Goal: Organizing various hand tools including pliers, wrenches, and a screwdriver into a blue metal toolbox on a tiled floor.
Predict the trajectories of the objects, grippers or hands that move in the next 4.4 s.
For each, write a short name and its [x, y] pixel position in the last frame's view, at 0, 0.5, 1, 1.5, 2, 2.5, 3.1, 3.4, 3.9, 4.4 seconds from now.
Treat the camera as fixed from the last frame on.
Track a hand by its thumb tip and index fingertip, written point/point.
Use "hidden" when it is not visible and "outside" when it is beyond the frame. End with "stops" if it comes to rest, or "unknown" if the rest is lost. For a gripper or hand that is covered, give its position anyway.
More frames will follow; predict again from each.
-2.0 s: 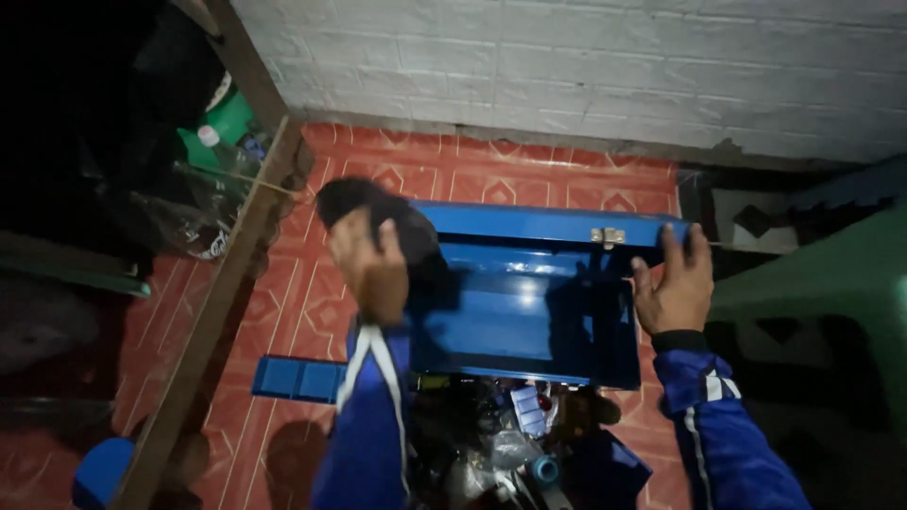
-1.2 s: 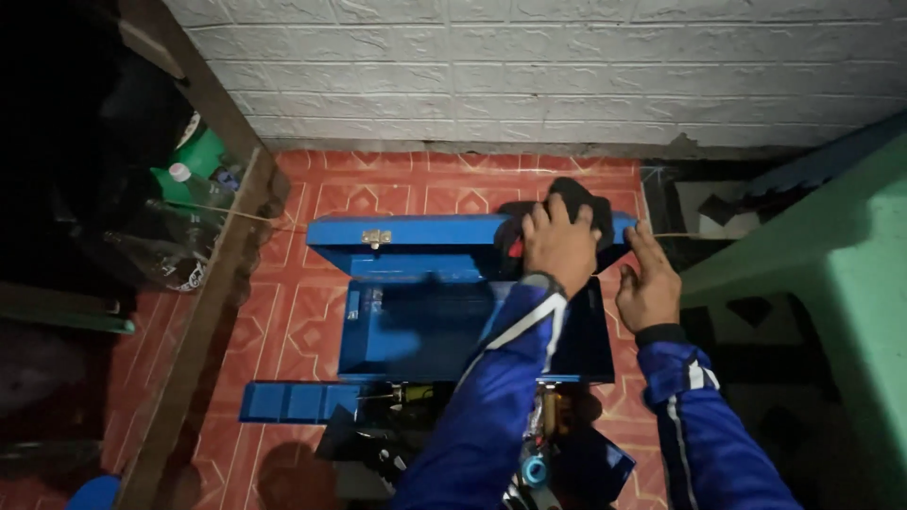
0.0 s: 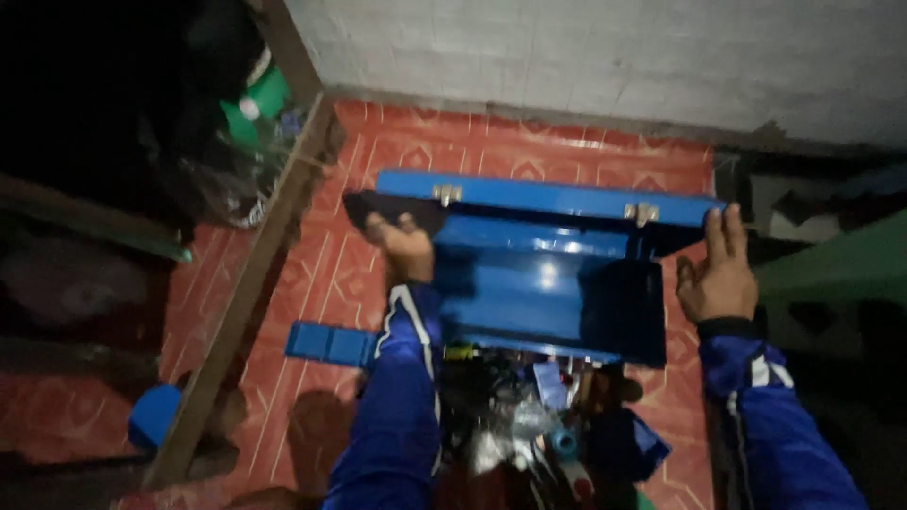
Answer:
black and red cloth: [397, 213] [441, 259] [297, 290] [438, 393] [516, 408] [552, 459] outside [528, 488] outside [548, 482]
small white bottle with red cap: [582, 489] [582, 489] [582, 489] [577, 475] [570, 461] [582, 480] outside outside outside [576, 492]
left hand: [403, 216]/[373, 213] [423, 243]/[404, 220] [224, 283]/[234, 237] [457, 377]/[422, 320] [530, 400]/[513, 358] [552, 453]/[539, 413] [567, 476]/[564, 438] [543, 434]/[530, 392] [528, 495]/[551, 453] [530, 415]/[547, 413]
right hand: [683, 263]/[714, 210] [686, 276]/[724, 212] [637, 393]/[627, 338] [591, 456]/[600, 443] [566, 467]/[579, 428] [572, 466]/[575, 433] [558, 472]/[570, 440] [535, 490]/[532, 459] [553, 492]/[524, 501] [565, 474]/[566, 442]

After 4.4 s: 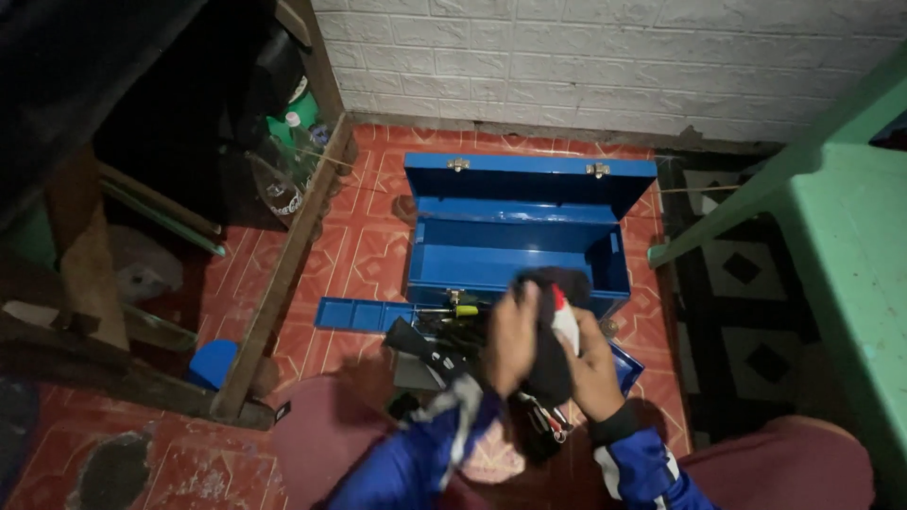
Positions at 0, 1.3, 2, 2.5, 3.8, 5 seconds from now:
black and red cloth: [546, 340] [478, 271] [566, 307] [534, 348] [393, 233] [387, 216]
small white bottle with red cap: [565, 326] [551, 325] [592, 300] [555, 301] [483, 250] [447, 219]
left hand: [530, 286]/[541, 298] [421, 236]/[419, 228] [566, 311]/[558, 279] [524, 283]/[550, 298] [383, 197]/[372, 198] [378, 191]/[382, 192]
right hand: [557, 333]/[556, 314] [549, 329]/[552, 287] [575, 321]/[591, 281] [550, 324]/[567, 270] [486, 263]/[507, 247] [485, 247]/[487, 235]

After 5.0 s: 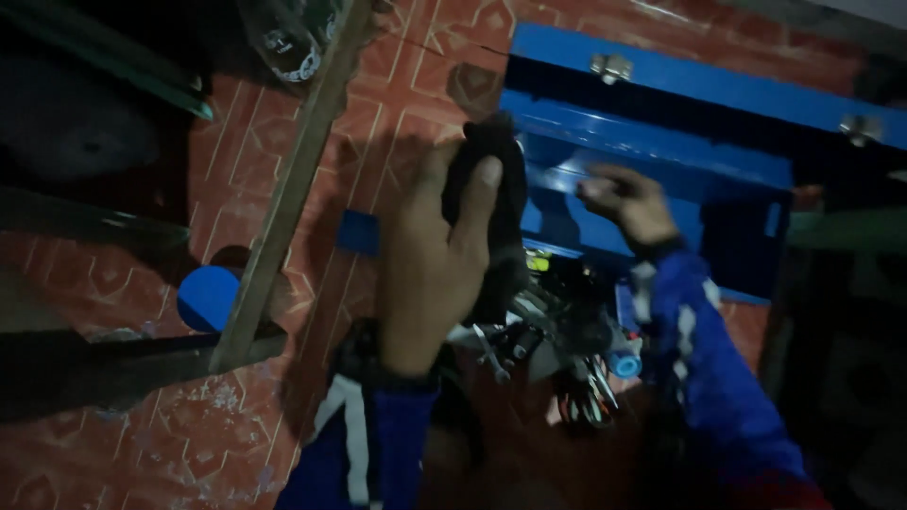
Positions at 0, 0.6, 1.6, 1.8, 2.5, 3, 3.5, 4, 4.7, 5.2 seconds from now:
black and red cloth: [493, 213] [573, 264] [593, 366] [612, 334] [693, 383] [712, 425] [734, 390] [721, 467] [825, 429] [720, 411]
small white bottle with red cap: [564, 176] hidden [521, 156] stops
screwdriver with black and white handle: hidden hidden hidden [620, 413] [800, 398] [836, 428] [868, 380] [848, 407] [741, 464] [735, 425]
left hand: [490, 169]/[483, 146] [615, 212]/[575, 177] [613, 355]/[585, 320] [634, 338]/[607, 292] [680, 401]/[698, 353] [712, 444]/[714, 386] [695, 428]/[722, 377] [762, 454]/[717, 377] [846, 474]/[819, 372] [777, 415]/[738, 364]
right hand: [585, 194]/[587, 169] [590, 398]/[597, 389] [583, 389]/[587, 380] [629, 437]/[641, 432] [822, 425]/[824, 383] [843, 436]/[844, 391] [874, 369]/[866, 372] [822, 429]/[826, 380] [743, 429]/[753, 369] [721, 432]/[726, 386]

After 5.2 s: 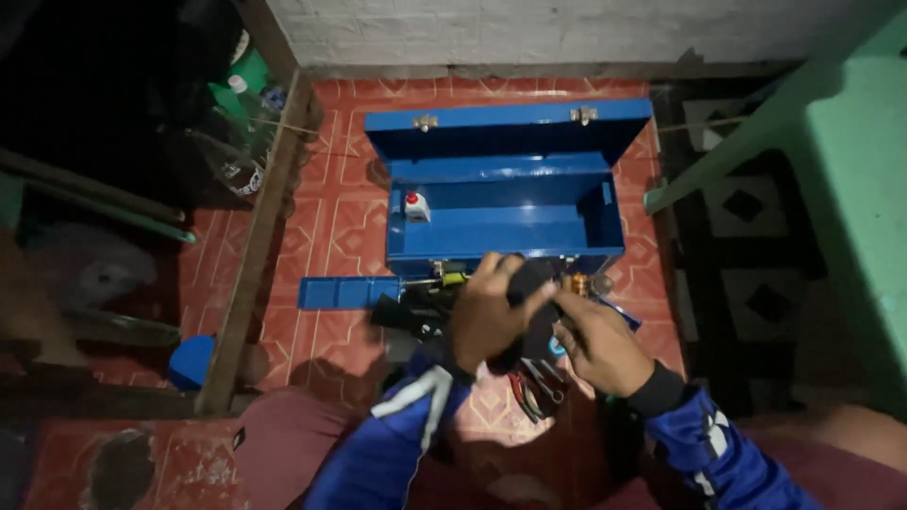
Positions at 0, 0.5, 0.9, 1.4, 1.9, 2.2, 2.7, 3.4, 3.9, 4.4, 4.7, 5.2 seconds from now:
black and red cloth: [529, 305] [528, 285] [524, 294] [491, 381] [534, 349] [507, 337] [518, 321] [521, 323] [512, 291] [512, 305] [506, 291] [490, 286]
screwdriver with black and white handle: [556, 319] [574, 302] [556, 297] [565, 303] [548, 331] [547, 320] [551, 309] [547, 294] [528, 251] [546, 263] [533, 265] [521, 262]
left hand: [556, 291]/[532, 271] [541, 313]/[543, 270] [547, 297]/[521, 272] [477, 360]/[465, 340] [558, 351]/[535, 310] [544, 291]/[518, 273] [535, 280]/[520, 266] [541, 288]/[521, 289] [531, 271]/[511, 266] [518, 268]/[487, 284] [508, 262]/[480, 256] [457, 235]/[454, 227]
right hand: [548, 326]/[541, 294] [561, 313]/[567, 289] [574, 320]/[564, 298] [595, 316]/[580, 289] [548, 343]/[540, 318] [541, 340]/[537, 315] [543, 335]/[541, 295] [553, 321]/[550, 272] [561, 284]/[564, 265] [548, 283]/[527, 266] [531, 287]/[517, 255] [520, 291]/[517, 240]

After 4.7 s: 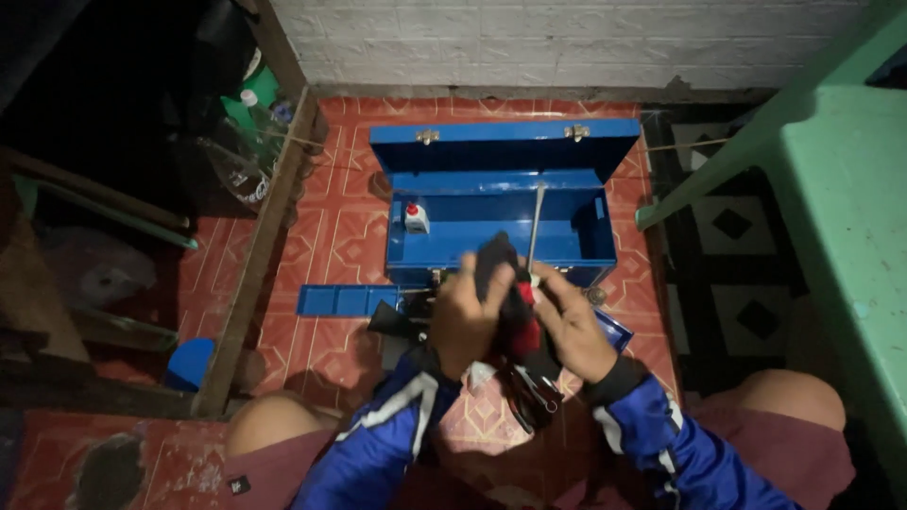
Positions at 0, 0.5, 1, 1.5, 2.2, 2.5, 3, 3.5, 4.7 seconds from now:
black and red cloth: [506, 297] [491, 292] [491, 327] [488, 327] [495, 266] [473, 248] [522, 283] [485, 249] [366, 209]
screwdriver with black and white handle: [531, 272] [521, 268] [531, 312] [528, 314] [542, 318] [530, 282] [562, 278] [514, 235] [483, 242]
left hand: [508, 269]/[481, 264] [460, 242]/[457, 236] [545, 308]/[525, 284] [520, 300]/[521, 297] [507, 220]/[479, 240] [470, 227]/[461, 185] [524, 308]/[528, 266] [487, 253]/[475, 243] [378, 193]/[369, 198]
right hand: [530, 293]/[517, 263] [519, 296]/[517, 247] [552, 308]/[509, 274] [536, 307]/[524, 338] [516, 318]/[525, 294] [522, 309]/[531, 280] [563, 292]/[550, 272] [531, 247]/[525, 222] [501, 238]/[506, 239]

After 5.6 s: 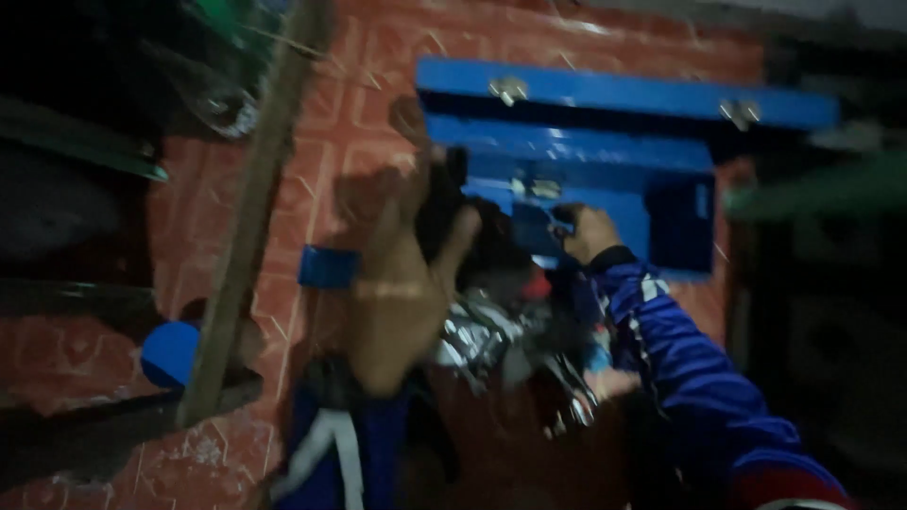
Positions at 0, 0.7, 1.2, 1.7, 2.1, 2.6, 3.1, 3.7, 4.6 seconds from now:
black and red cloth: [482, 241] [570, 292] [573, 300] [572, 299] [551, 293] [581, 304] [560, 264] [621, 342] [649, 299]
silver locking pliers: [576, 379] [576, 379] [576, 379] [576, 379] [581, 388] [644, 365] [630, 372] [718, 268] [696, 288]
left hand: [471, 216]/[437, 155] [577, 276]/[561, 239] [587, 284]/[573, 246] [591, 284]/[573, 251] [562, 270]/[549, 235] [604, 291]/[584, 245] [595, 244]/[565, 213] [655, 344]/[597, 287] [690, 432]/[683, 300]
right hand: [551, 228]/[554, 210] [575, 391]/[572, 375] [589, 389]/[594, 379] [573, 395]/[575, 370] [563, 398]/[579, 389] [621, 384]/[636, 385] [598, 375]/[608, 405] [651, 308]/[632, 332] [655, 325]/[638, 341]

